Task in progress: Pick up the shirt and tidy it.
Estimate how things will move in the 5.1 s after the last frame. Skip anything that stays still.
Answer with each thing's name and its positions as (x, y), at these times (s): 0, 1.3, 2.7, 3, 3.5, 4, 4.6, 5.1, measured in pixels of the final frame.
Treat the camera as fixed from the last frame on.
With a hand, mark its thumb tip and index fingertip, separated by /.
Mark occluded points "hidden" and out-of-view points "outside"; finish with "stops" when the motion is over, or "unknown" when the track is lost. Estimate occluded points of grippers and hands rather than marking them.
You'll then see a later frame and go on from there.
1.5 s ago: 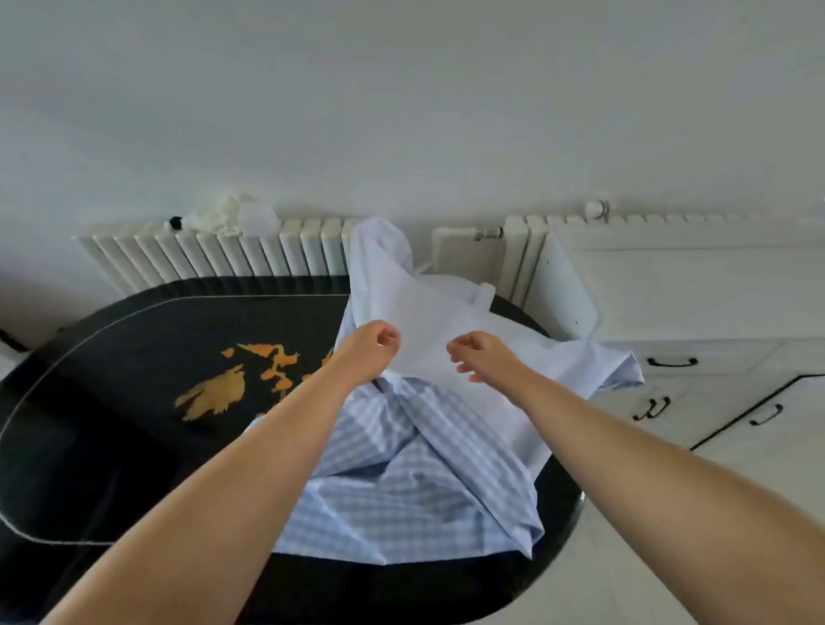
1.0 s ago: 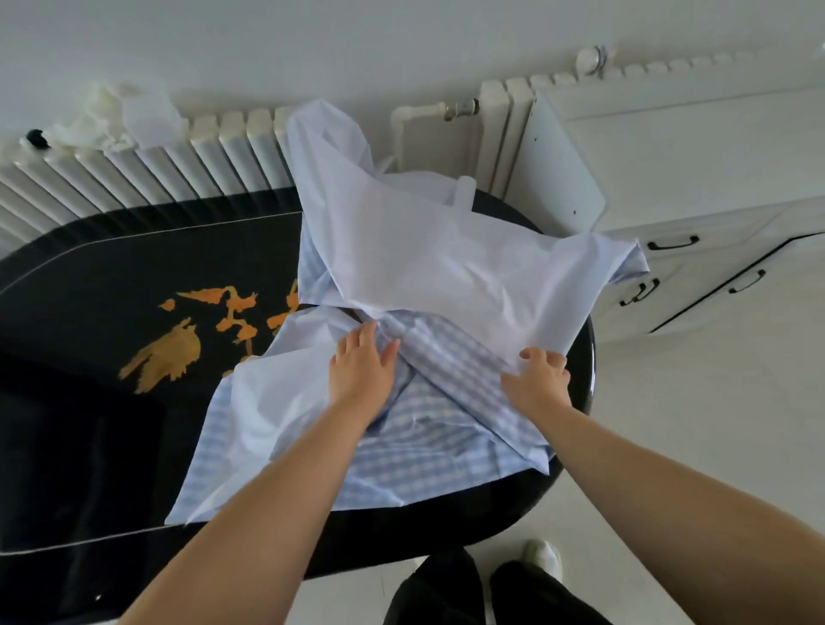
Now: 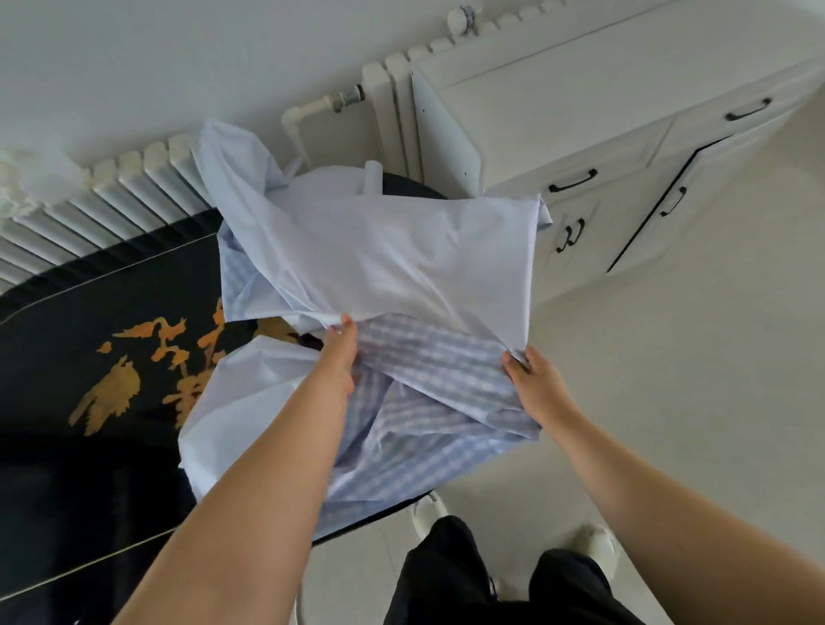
light blue checked shirt: (387, 335) outside outside outside outside outside (807, 466) (759, 442)
left hand: (347, 308)/(352, 321) outside outside outside outside outside/(813, 387) (817, 306)/(817, 317) (742, 281)/(730, 292)
right hand: (504, 354)/(501, 360) outside outside outside outside/(796, 397) outside outside/(802, 444) outside

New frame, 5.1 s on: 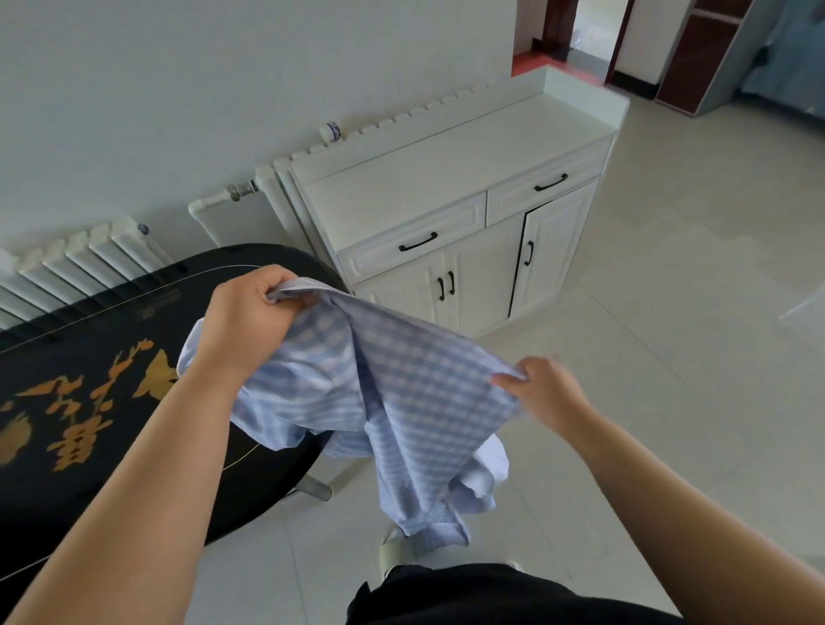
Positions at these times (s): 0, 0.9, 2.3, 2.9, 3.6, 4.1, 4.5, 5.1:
light blue checked shirt: (380, 399) (485, 461) (434, 466) (409, 447) (392, 427) (400, 426) (417, 427) (456, 365)
left hand: (311, 290)/(311, 297) (459, 358)/(443, 367) (426, 347)/(426, 349) (400, 317)/(398, 326) (398, 316)/(383, 323) (406, 324)/(402, 335) (419, 315)/(412, 326) (409, 315)/(406, 311)
right hand: (490, 376)/(521, 392) (440, 354)/(470, 326) (434, 336)/(418, 356) (421, 323)/(404, 349) (412, 318)/(406, 329) (418, 315)/(413, 319) (437, 298)/(428, 310) (521, 165)/(512, 174)

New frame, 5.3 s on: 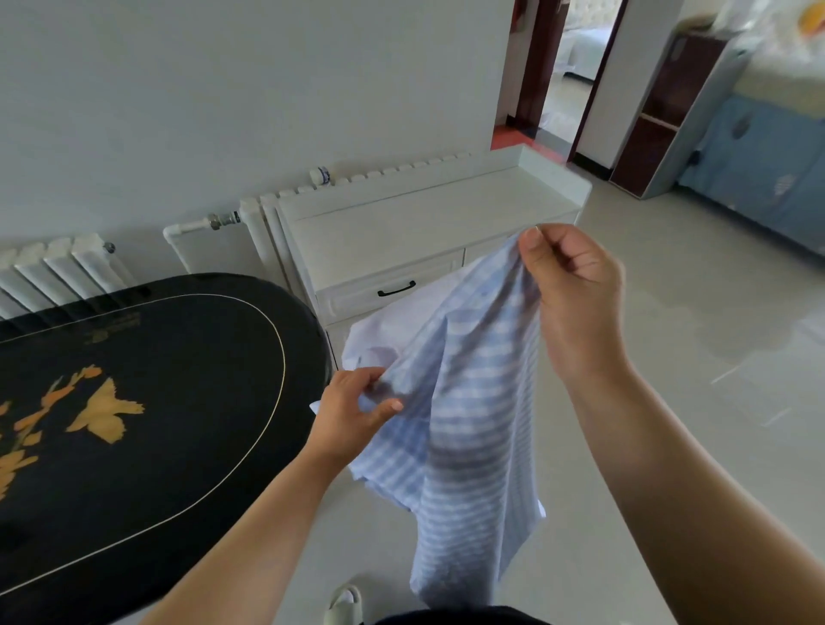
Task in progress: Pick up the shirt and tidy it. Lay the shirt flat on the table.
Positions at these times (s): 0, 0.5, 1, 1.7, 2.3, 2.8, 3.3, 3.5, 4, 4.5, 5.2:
light blue checked shirt: (451, 419) (474, 403) (486, 422) (475, 429) (438, 389) (416, 412) (468, 418) (480, 416) (492, 408) (494, 414) (453, 455)
left hand: (403, 398)/(392, 381) (390, 377)/(371, 382) (387, 419)/(369, 409) (327, 410)/(333, 419) (342, 185)/(338, 176) (298, 234)/(316, 211) (328, 255)/(316, 249) (319, 258)/(299, 264) (301, 298)/(312, 311) (345, 259)/(340, 287) (456, 271)/(437, 304)
right hand: (523, 230)/(517, 240) (556, 187)/(548, 194) (601, 162)/(588, 207) (600, 185)/(608, 222) (705, 268)/(684, 276) (662, 276)/(652, 286) (723, 238)/(696, 251) (734, 208)/(717, 218) (719, 176)/(692, 187) (794, 198)/(776, 210) (517, 306)/(513, 317)

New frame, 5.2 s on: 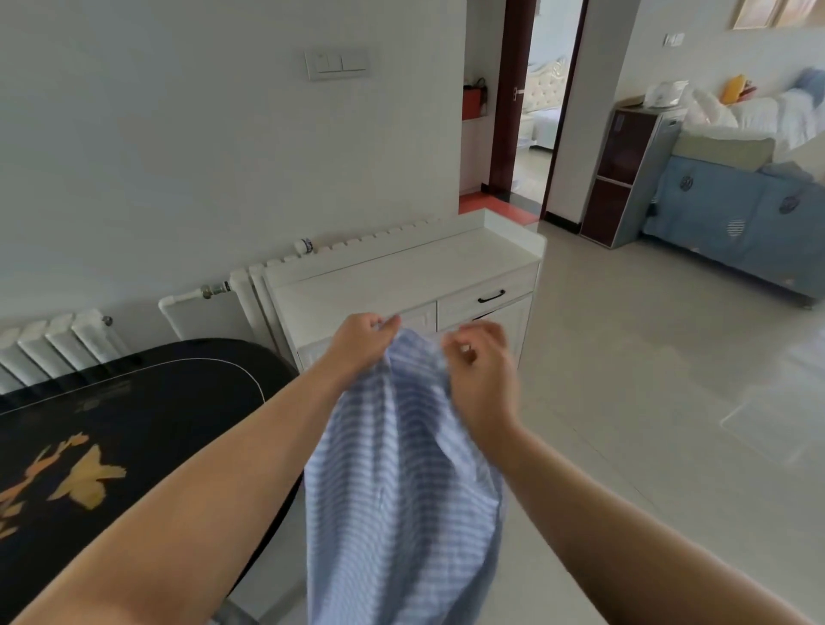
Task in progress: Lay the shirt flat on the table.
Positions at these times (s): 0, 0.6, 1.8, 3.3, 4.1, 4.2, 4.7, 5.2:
light blue checked shirt: (400, 477) (430, 500) (434, 490) (475, 461) (482, 474) (477, 477) (492, 457) (480, 438)
left hand: (399, 315)/(384, 344) (426, 321)/(412, 332) (357, 338)/(352, 374) (325, 417)/(334, 430) (323, 339)/(322, 339) (340, 350)/(332, 347) (312, 402)/(284, 409) (297, 361)/(293, 356)
right hand: (444, 339)/(442, 349) (406, 369)/(403, 368) (431, 354)/(421, 367) (569, 313)/(566, 330) (588, 335)/(580, 346) (605, 341)/(595, 347) (580, 293)/(568, 296) (583, 295)/(573, 299)

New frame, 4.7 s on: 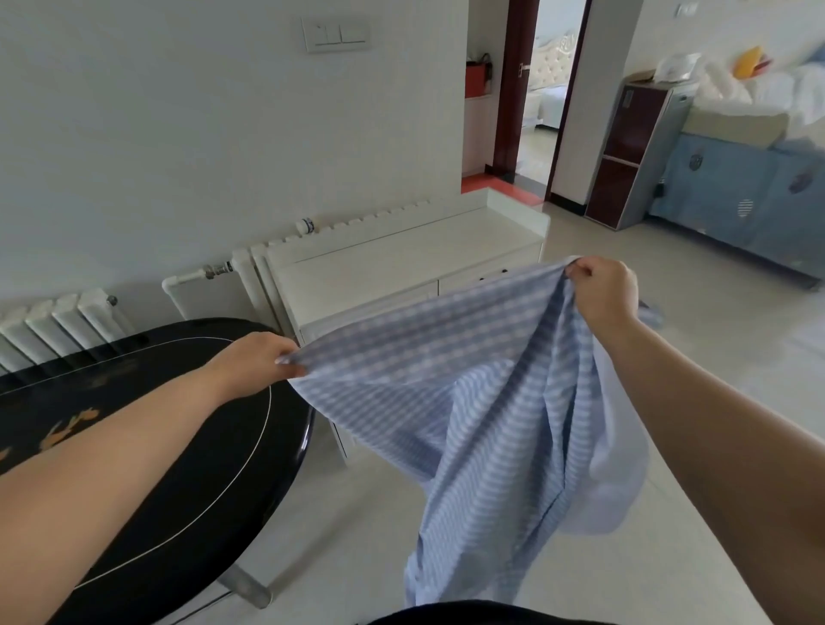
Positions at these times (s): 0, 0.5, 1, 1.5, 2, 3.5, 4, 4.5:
light blue checked shirt: (490, 425) (479, 407) (471, 422) (483, 441) (492, 448) (458, 418) (460, 422) (420, 389)
left hand: (314, 372)/(287, 379) (299, 333)/(294, 328) (341, 296)/(334, 291) (366, 357)/(355, 366) (366, 406)/(343, 419) (299, 361)/(279, 365) (291, 358)/(292, 362) (248, 208)/(255, 216)
right hand: (580, 264)/(568, 269) (584, 267)/(573, 272) (558, 258)/(550, 263) (593, 276)/(580, 287) (593, 298)/(588, 303) (565, 285)/(559, 296) (559, 289)/(554, 297) (567, 284)/(560, 291)

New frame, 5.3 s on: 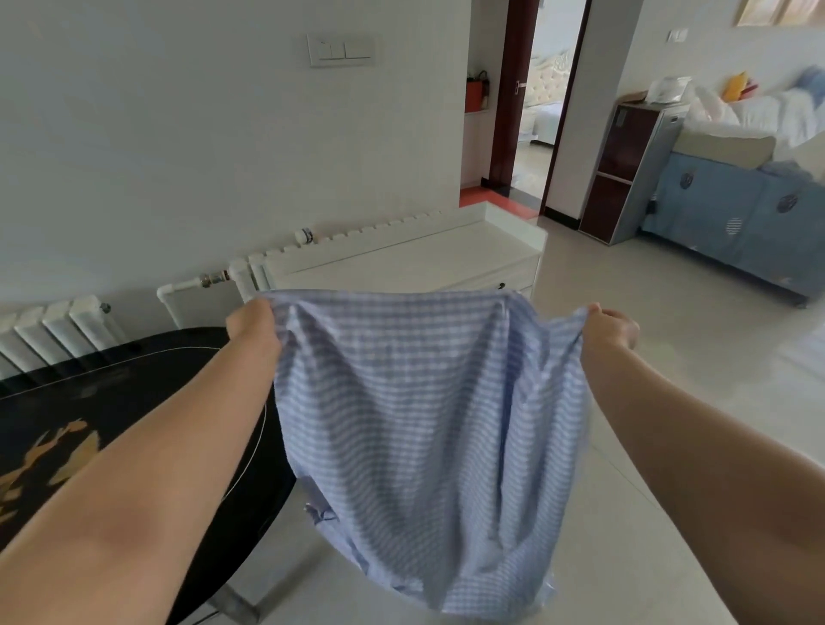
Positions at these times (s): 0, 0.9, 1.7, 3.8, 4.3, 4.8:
light blue checked shirt: (432, 438) (446, 496) (445, 492) (425, 480) (444, 474) (453, 448)
left hand: (271, 306)/(275, 310) (432, 361)/(452, 346) (470, 352)/(469, 351) (442, 321)/(419, 361) (477, 310)/(465, 352) (436, 297)/(437, 325)
right hand: (589, 307)/(585, 313) (464, 341)/(448, 359) (478, 347)/(458, 355) (405, 420)/(430, 411) (458, 376)/(481, 381) (476, 396)/(467, 404)

